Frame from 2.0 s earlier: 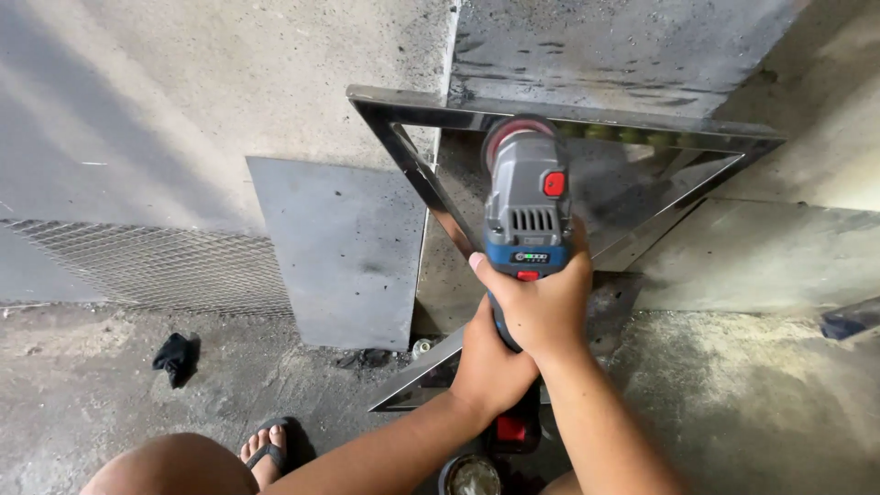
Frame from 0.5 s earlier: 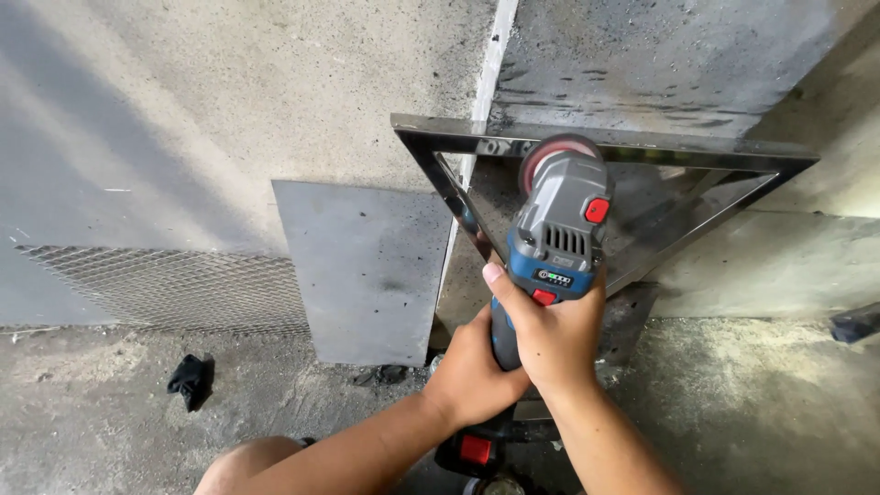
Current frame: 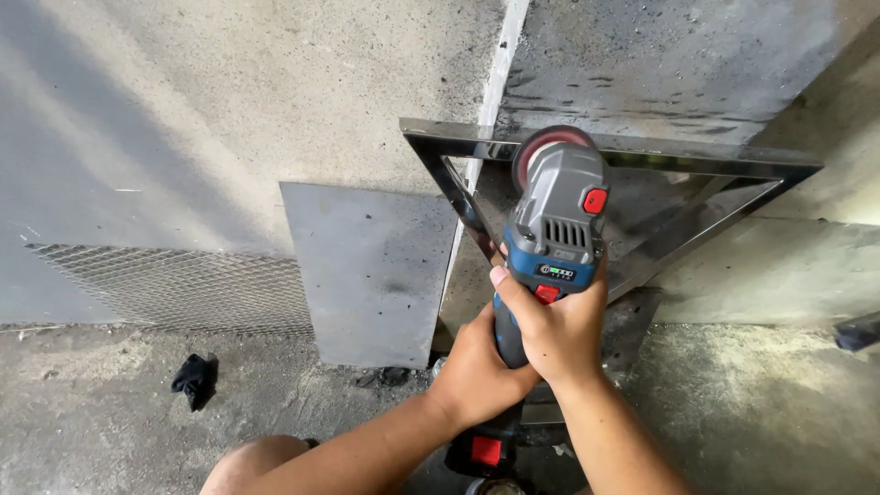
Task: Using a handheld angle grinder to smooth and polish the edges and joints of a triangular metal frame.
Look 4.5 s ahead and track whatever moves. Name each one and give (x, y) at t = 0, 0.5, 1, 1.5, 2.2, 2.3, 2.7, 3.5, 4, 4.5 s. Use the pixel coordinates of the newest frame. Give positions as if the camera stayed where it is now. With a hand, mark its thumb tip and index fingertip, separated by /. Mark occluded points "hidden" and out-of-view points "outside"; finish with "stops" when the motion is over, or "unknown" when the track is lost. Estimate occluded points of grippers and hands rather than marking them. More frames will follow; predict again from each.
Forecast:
blue and gray cordless angle grinder: (547, 275) (502, 273) (502, 276) (474, 273) (467, 297) (474, 301) (465, 289) (497, 268) (479, 260) (471, 264)
left hand: (543, 360)/(525, 327) (523, 355)/(507, 315) (514, 366)/(500, 332) (505, 355)/(495, 310) (501, 367)/(493, 324) (499, 375)/(491, 327) (494, 358)/(485, 315) (499, 354)/(491, 314) (510, 341)/(493, 297) (502, 342)/(486, 298)
right hand: (499, 268)/(528, 232) (456, 274)/(506, 220) (456, 276)/(498, 235) (431, 278)/(481, 221) (428, 302)/(470, 244) (434, 304)/(477, 254) (422, 292)/(468, 244) (449, 262)/(501, 218) (432, 261)/(481, 202) (426, 265)/(474, 206)

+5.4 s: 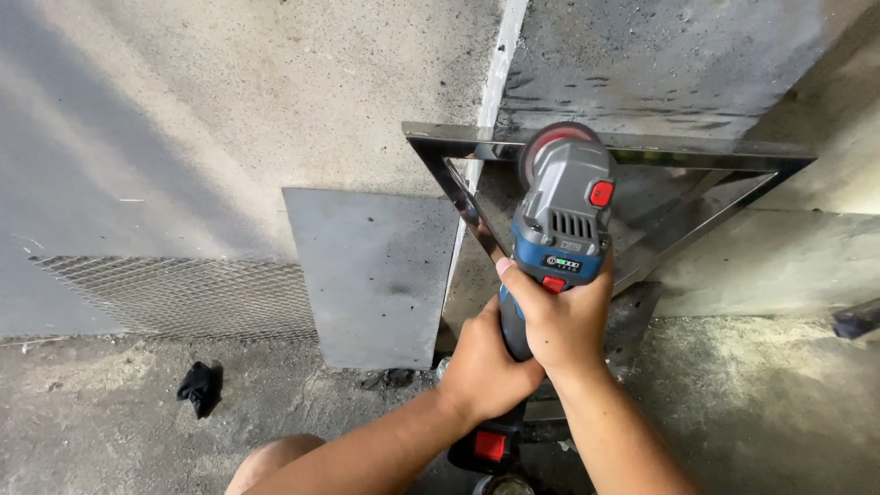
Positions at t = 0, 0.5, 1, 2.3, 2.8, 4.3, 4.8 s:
blue and gray cordless angle grinder: (553, 268) (548, 273) (531, 286) (521, 295) (508, 298) (551, 288) (537, 296)
left hand: (545, 349)/(528, 320) (550, 351)/(534, 313) (543, 364)/(528, 327) (536, 371)/(522, 333) (529, 375)/(511, 337) (527, 368)/(511, 345) (538, 373)/(518, 334)
right hand: (507, 260)/(552, 230) (502, 267)/(546, 234) (485, 287)/(518, 249) (477, 296)/(514, 257) (466, 302)/(507, 257) (498, 279)/(522, 248) (491, 292)/(526, 269)

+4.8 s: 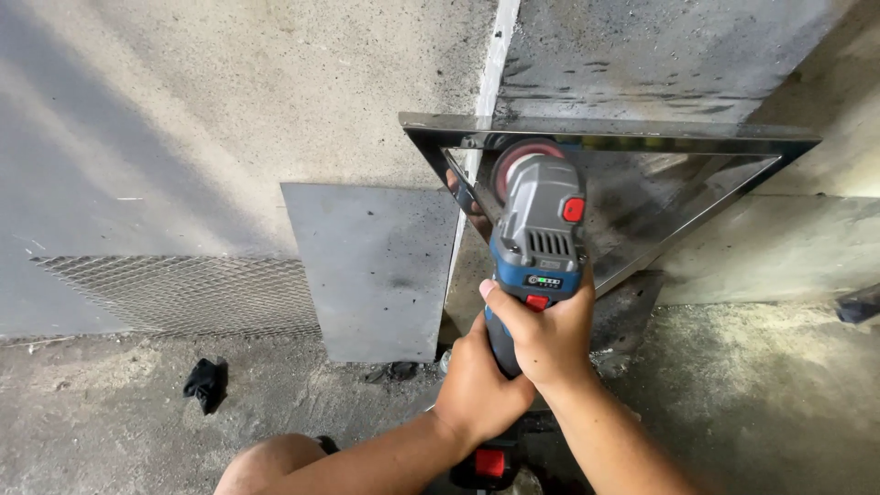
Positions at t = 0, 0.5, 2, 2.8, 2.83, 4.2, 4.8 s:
blue and gray cordless angle grinder: (536, 286) (546, 276) (530, 265) (488, 256) (491, 254) (499, 256) (486, 269)
left hand: (539, 363)/(518, 324) (537, 354)/(527, 317) (535, 347)/(522, 312) (513, 336)/(501, 298) (512, 335)/(500, 299) (526, 336)/(509, 300) (512, 347)/(496, 310)
right hand: (489, 283)/(524, 258) (494, 266)/(519, 226) (482, 262)/(526, 222) (440, 259)/(492, 203) (442, 256)/(495, 203) (451, 258)/(501, 197) (441, 274)/(485, 223)

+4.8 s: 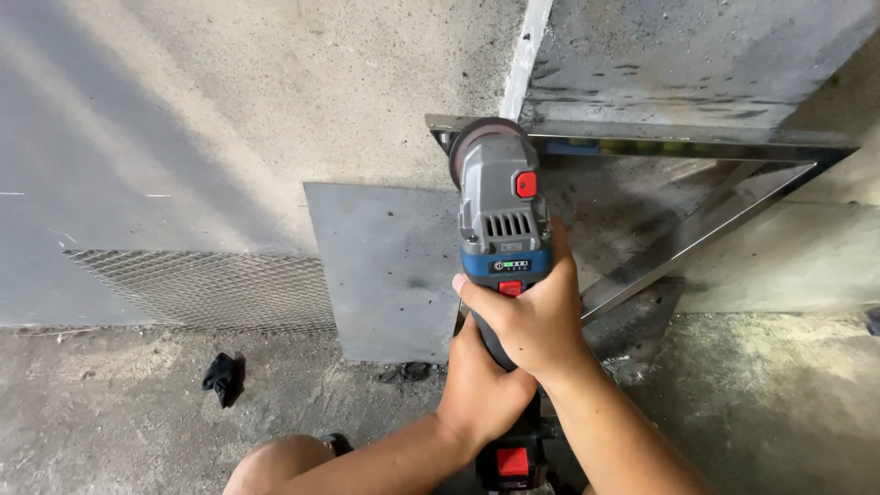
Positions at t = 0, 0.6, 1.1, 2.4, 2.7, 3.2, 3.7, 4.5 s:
blue and gray cordless angle grinder: (509, 272) (501, 277) (581, 273) (555, 278) (550, 285) (555, 288) (538, 289) (520, 287)
left hand: (534, 352)/(516, 314) (525, 356)/(513, 318) (558, 355)/(532, 327) (548, 354)/(533, 316) (549, 364)/(534, 321) (553, 370)/(537, 327) (544, 369)/(528, 326) (529, 364)/(516, 318)
right hand: (465, 276)/(509, 227) (455, 280)/(498, 233) (529, 261)/(572, 229) (508, 271)/(552, 238) (502, 281)/(532, 256) (505, 285)/(545, 244) (494, 287)/(536, 252) (473, 288)/(511, 243)

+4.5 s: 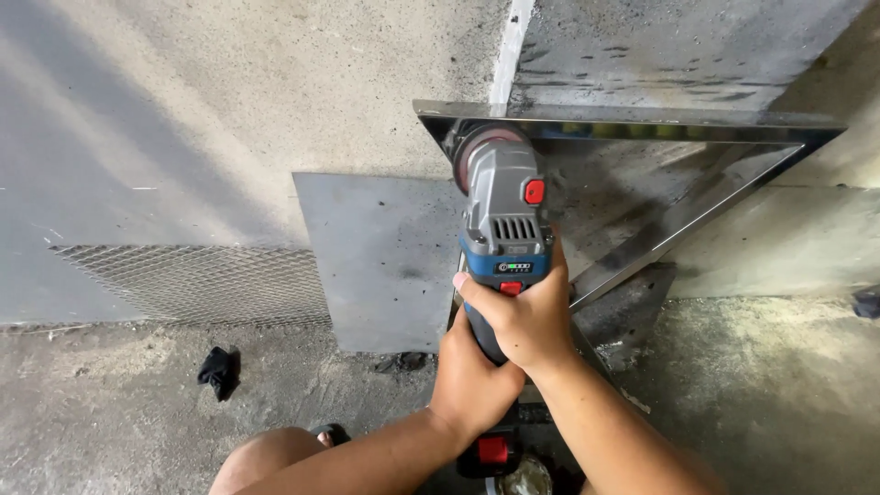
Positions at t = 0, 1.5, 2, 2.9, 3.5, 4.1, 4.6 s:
blue and gray cordless angle grinder: (510, 274) (530, 269) (576, 262) (581, 259) (566, 260) stops
left hand: (520, 349)/(507, 305) (535, 341)/(520, 302) (544, 343)/(524, 313) (566, 333)/(545, 303) (559, 337)/(542, 301) (562, 337)/(545, 294) (560, 335)/(537, 311)
right hand: (463, 275)/(501, 230) (480, 269)/(496, 237) (525, 241)/(580, 218) (534, 248)/(591, 209) (521, 246)/(578, 217) (515, 245)/(566, 214) (523, 253)/(583, 216)

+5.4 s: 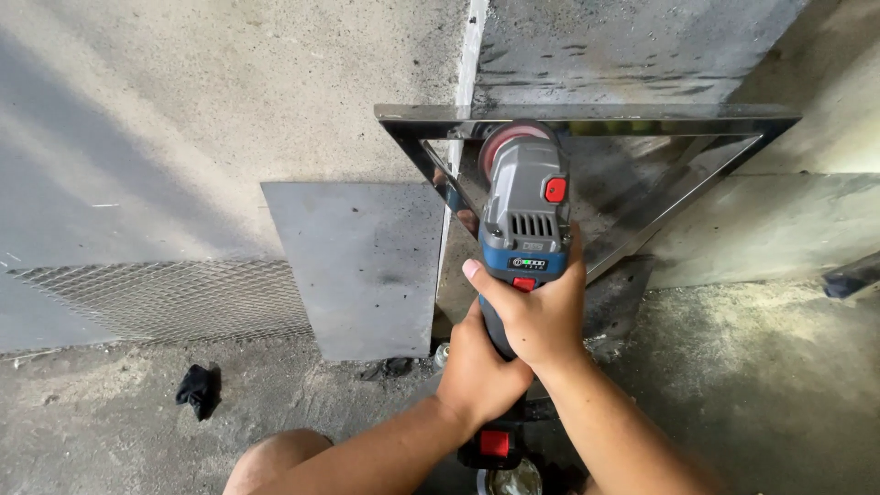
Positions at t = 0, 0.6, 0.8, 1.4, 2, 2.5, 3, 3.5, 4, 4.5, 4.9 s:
blue and gray cordless angle grinder: (525, 268) (519, 270) (531, 266) (504, 276) (542, 272) (521, 272) (541, 259) (546, 256) (563, 251) (540, 254) (527, 259)
right hand: (475, 260)/(529, 224) (466, 266)/(519, 220) (480, 253)/(524, 225) (454, 275)/(507, 215) (483, 265)/(519, 223) (469, 269)/(521, 230) (488, 251)/(534, 216) (492, 245)/(543, 213) (499, 237)/(544, 213) (484, 245)/(537, 208) (482, 250)/(529, 205)

